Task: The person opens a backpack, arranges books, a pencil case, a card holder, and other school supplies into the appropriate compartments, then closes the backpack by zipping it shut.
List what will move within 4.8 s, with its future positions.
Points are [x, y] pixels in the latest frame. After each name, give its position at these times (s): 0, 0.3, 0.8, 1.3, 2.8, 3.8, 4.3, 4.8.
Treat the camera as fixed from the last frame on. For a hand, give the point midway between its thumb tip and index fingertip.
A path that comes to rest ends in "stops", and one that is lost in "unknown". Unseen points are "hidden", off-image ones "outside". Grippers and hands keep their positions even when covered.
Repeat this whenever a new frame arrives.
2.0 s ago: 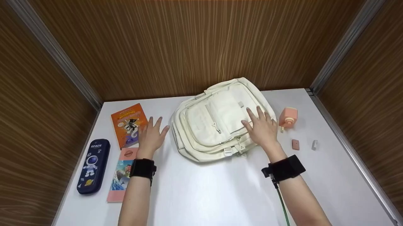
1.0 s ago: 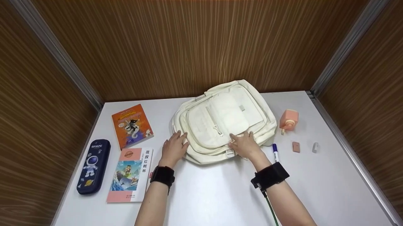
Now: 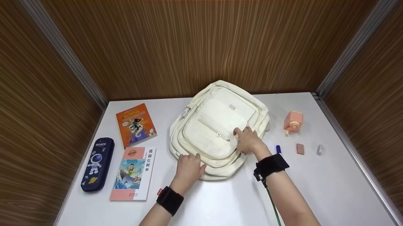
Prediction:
cream backpack: [218, 129] [213, 131] [213, 132] [209, 130] [207, 129] [207, 129] [207, 129] [208, 126]
left hand: [205, 159] [213, 165] [204, 151] [205, 155] [207, 153] [208, 152] [209, 151] [211, 147]
right hand: [240, 140] [240, 132] [231, 146] [228, 147] [257, 127] [254, 134] [255, 145] [255, 145]

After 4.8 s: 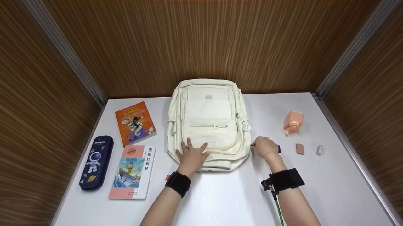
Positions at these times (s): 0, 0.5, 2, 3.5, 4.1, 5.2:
left hand: [211, 146] [212, 145] [211, 144] [218, 157] [220, 162] [215, 159]
right hand: [255, 145] [255, 153] [231, 159] [223, 165] [223, 165] [223, 149]

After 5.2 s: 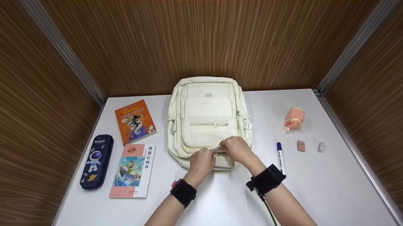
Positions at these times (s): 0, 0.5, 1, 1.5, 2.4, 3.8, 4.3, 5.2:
left hand: [216, 157] [218, 152] [219, 149] [219, 152] [213, 156] [191, 155] [180, 151] [180, 157]

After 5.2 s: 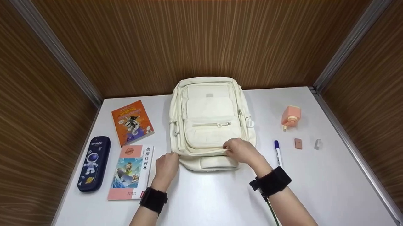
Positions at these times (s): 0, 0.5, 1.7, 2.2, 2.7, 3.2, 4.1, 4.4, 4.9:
left hand: [178, 157] [180, 155] [170, 145] [170, 136] [171, 131] [171, 129] [205, 153] [204, 153] [202, 150]
right hand: [227, 150] [208, 150] [212, 155] [212, 155] [212, 156] [212, 155] [227, 151] stops

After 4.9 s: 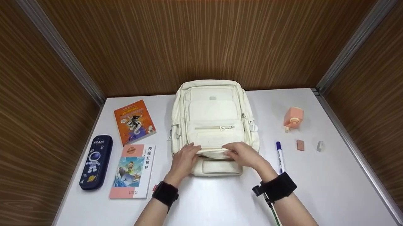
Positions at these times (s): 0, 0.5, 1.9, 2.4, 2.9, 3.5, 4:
pink and white book: [133, 171] [133, 171] [133, 171] [133, 171] [133, 170] [137, 166] [146, 165]
left hand: [204, 150] [197, 141] [150, 151] [144, 161] [135, 166] [136, 170] [135, 166]
right hand: [227, 149] [234, 143] [236, 116] [236, 118] [235, 120] stops

